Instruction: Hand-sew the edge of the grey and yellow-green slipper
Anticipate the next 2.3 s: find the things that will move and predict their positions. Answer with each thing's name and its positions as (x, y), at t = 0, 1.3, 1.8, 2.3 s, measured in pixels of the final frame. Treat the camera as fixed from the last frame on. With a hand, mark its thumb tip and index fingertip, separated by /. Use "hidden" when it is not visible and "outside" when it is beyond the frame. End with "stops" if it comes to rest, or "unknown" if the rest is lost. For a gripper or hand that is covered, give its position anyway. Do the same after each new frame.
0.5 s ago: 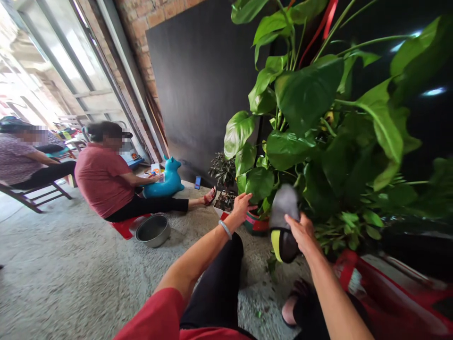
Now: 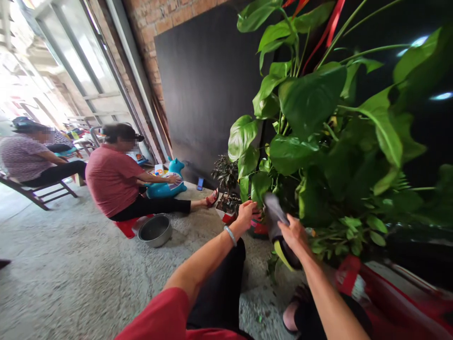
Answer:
grey and yellow-green cloth slipper: (280, 231) (382, 197) (318, 280) (268, 224)
left hand: (258, 203)/(254, 203) (299, 224)/(301, 202) (237, 184)/(235, 179) (249, 185)/(245, 186)
right hand: (282, 219)/(283, 216) (389, 187)/(398, 186) (326, 271)/(325, 264) (267, 205)/(268, 203)

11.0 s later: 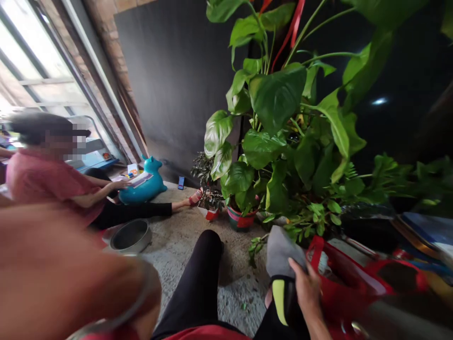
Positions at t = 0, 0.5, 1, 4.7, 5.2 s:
grey and yellow-green cloth slipper: (285, 269) (303, 257) (292, 263) (308, 215) (299, 198)
right hand: (296, 259)/(294, 259) (309, 224)/(311, 222) (293, 231)/(295, 233) (300, 218)/(306, 211) (296, 198)/(302, 196)

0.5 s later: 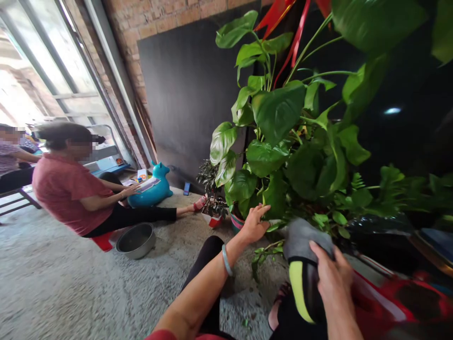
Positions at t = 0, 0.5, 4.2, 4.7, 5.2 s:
grey and yellow-green cloth slipper: (306, 267) (295, 274) (310, 224) (301, 206) (303, 221)
left hand: (268, 224)/(273, 206) (264, 224)/(267, 205) (280, 230)/(285, 214) (274, 235)/(279, 216) (270, 238)/(279, 220)
right hand: (311, 234)/(314, 232) (296, 240)/(298, 243) (302, 226)/(309, 220) (297, 206)/(305, 205) (299, 223)/(305, 220)

